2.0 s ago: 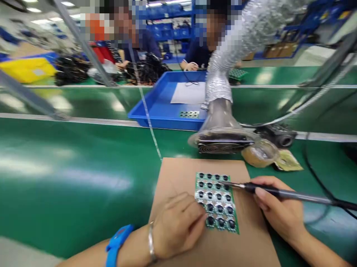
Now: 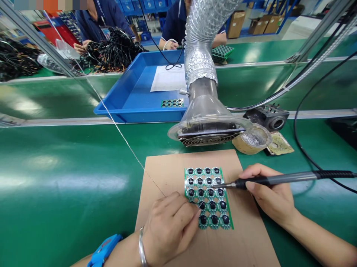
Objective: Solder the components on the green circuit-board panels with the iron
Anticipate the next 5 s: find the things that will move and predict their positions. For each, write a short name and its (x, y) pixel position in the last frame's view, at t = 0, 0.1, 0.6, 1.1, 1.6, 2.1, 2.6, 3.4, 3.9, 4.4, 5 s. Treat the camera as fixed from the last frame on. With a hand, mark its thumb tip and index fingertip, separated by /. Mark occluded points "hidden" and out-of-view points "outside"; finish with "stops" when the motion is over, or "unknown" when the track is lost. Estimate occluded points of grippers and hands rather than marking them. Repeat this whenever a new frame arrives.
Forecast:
black and grey soldering iron: (276, 179) (276, 180) (285, 179) (282, 179) (286, 178) (288, 178) (284, 176) (284, 176) (285, 177) (288, 176) (285, 177)
thin silver solder wire: (132, 151) (132, 151) (132, 149) (136, 147) (139, 146) (138, 149) (136, 148) (137, 148) stops
left hand: (194, 213)/(194, 217) (195, 212)/(194, 216) (199, 211)/(199, 214) (203, 207)/(204, 208) (207, 209)/(210, 207) (200, 212)/(202, 217) (205, 209)/(206, 210) (205, 207)/(207, 207) stops
right hand: (246, 181)/(244, 178) (246, 181)/(243, 178) (254, 181)/(252, 176) (252, 180)/(249, 176) (256, 180)/(253, 176) (259, 179)/(255, 175) (254, 178)/(251, 175) (256, 179)/(252, 175) (256, 179)/(253, 175) (260, 178)/(256, 174) (255, 180)/(252, 176)

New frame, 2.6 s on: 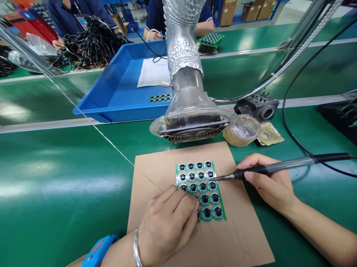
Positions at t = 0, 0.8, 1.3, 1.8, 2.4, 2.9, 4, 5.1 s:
black and grey soldering iron: (272, 168) (272, 168) (274, 168) (276, 167) (273, 168) (275, 168) (249, 186) (240, 186)
thin silver solder wire: (118, 149) (120, 150) (120, 149) (122, 148) (123, 148) (124, 147) (98, 158) (102, 155)
left hand: (195, 206)/(196, 207) (195, 204)/(197, 204) (195, 204)/(197, 203) (197, 202)/(199, 202) (197, 203)/(199, 202) (199, 200)/(201, 200) (167, 222)/(163, 231) (170, 218)/(164, 227)
right hand: (244, 171)/(240, 168) (245, 172)/(242, 168) (246, 172)/(242, 168) (250, 171)/(246, 167) (245, 173)/(242, 169) (246, 172)/(243, 168) (219, 189)/(216, 186) (218, 190)/(212, 188)

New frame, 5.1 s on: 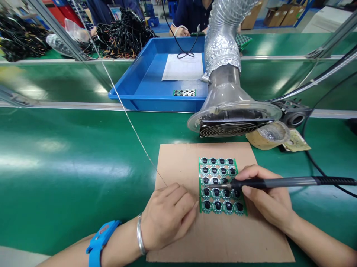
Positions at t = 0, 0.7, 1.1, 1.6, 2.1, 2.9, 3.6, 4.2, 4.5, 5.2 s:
black and grey soldering iron: (271, 182) (273, 184) (276, 185) (239, 229) (280, 218) (285, 186) (286, 185) (284, 184) (287, 184) (297, 183)
thin silver solder wire: (137, 136) (142, 134) (144, 134) hidden hidden (144, 139) (143, 139) (143, 138) (145, 138) (147, 137)
right hand: (243, 184)/(239, 182) (245, 185)/(241, 182) (248, 186)/(244, 182) (223, 230)/(212, 212) (249, 200)/(240, 195) (253, 186)/(250, 184) (254, 185)/(250, 182) (253, 185)/(249, 182) (256, 184)/(252, 182) (263, 182)/(262, 179)

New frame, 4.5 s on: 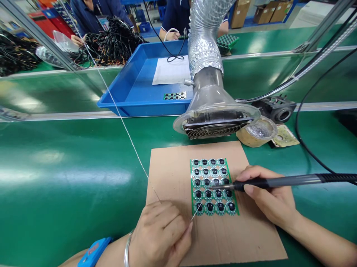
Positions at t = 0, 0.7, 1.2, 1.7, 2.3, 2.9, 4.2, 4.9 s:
black and grey soldering iron: (273, 182) (282, 180) (284, 180) (286, 180) (293, 180) (289, 181) (295, 178) (296, 179)
thin silver solder wire: (133, 145) (134, 144) (137, 144) (139, 143) (138, 143) (145, 143) (149, 139) (150, 138)
left hand: (187, 224)/(188, 231) (191, 221)/(192, 226) (195, 218)/(197, 221) (197, 217)/(199, 217) (199, 217)/(200, 219) (206, 215)/(204, 222) (213, 212)/(213, 213) (215, 209)/(215, 209)
right hand: (245, 183)/(241, 181) (252, 180)/(249, 178) (252, 181)/(249, 180) (254, 182)/(252, 179) (260, 181)/(257, 178) (256, 181)/(253, 179) (262, 180)/(258, 176) (264, 181)/(261, 178)

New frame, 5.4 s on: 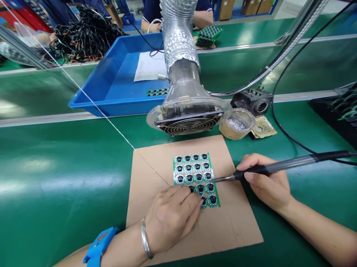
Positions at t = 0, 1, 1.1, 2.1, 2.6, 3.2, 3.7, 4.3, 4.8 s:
black and grey soldering iron: (271, 168) (274, 166) (274, 165) (245, 182) (234, 175) (231, 175) (233, 175) (236, 174) (237, 175)
thin silver solder wire: (126, 139) (121, 139) (123, 138) (110, 137) (103, 142) (101, 142) (101, 140) (106, 139) (110, 138)
green circuit-board panel with black round components: (195, 180) (195, 178) (194, 175) (193, 170) stops
brown cardboard sheet: (188, 193) (188, 191) (187, 189) (187, 183) stops
left hand: (198, 202)/(197, 203) (190, 207)/(192, 200) (190, 205)/(191, 198) (162, 218)/(165, 218) (157, 210)/(159, 210) (156, 209)/(159, 208) (158, 207)/(161, 206) (163, 204)/(165, 203) (165, 200)/(166, 200)
right hand: (245, 172)/(242, 169) (250, 165)/(246, 161) (249, 163)/(246, 158) (219, 183)/(215, 178) (211, 178)/(208, 175) (209, 178)/(205, 176) (211, 178)/(207, 175) (214, 177)/(211, 174) (215, 177)/(212, 175)

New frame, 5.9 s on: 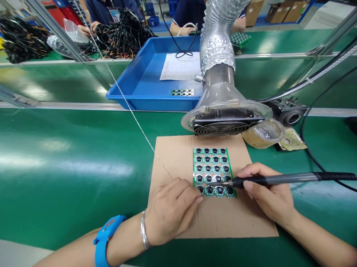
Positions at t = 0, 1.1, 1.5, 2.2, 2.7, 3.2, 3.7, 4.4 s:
black and grey soldering iron: (273, 180) (278, 181) (276, 181) (289, 179) (285, 180) stops
thin silver solder wire: (142, 131) (150, 129) (150, 128) (159, 127) (157, 126) (155, 126) stops
left hand: (197, 199)/(199, 197) (202, 196)/(204, 193) (203, 194)/(205, 190) (209, 203)/(210, 201) (209, 196)/(211, 191) (210, 192)/(211, 189) (211, 193)/(214, 188) (207, 195)/(216, 188)
right hand: (244, 180)/(241, 178) (249, 179)/(246, 177) (247, 180)/(245, 179) (259, 178)/(256, 175) (254, 180)/(251, 177) stops

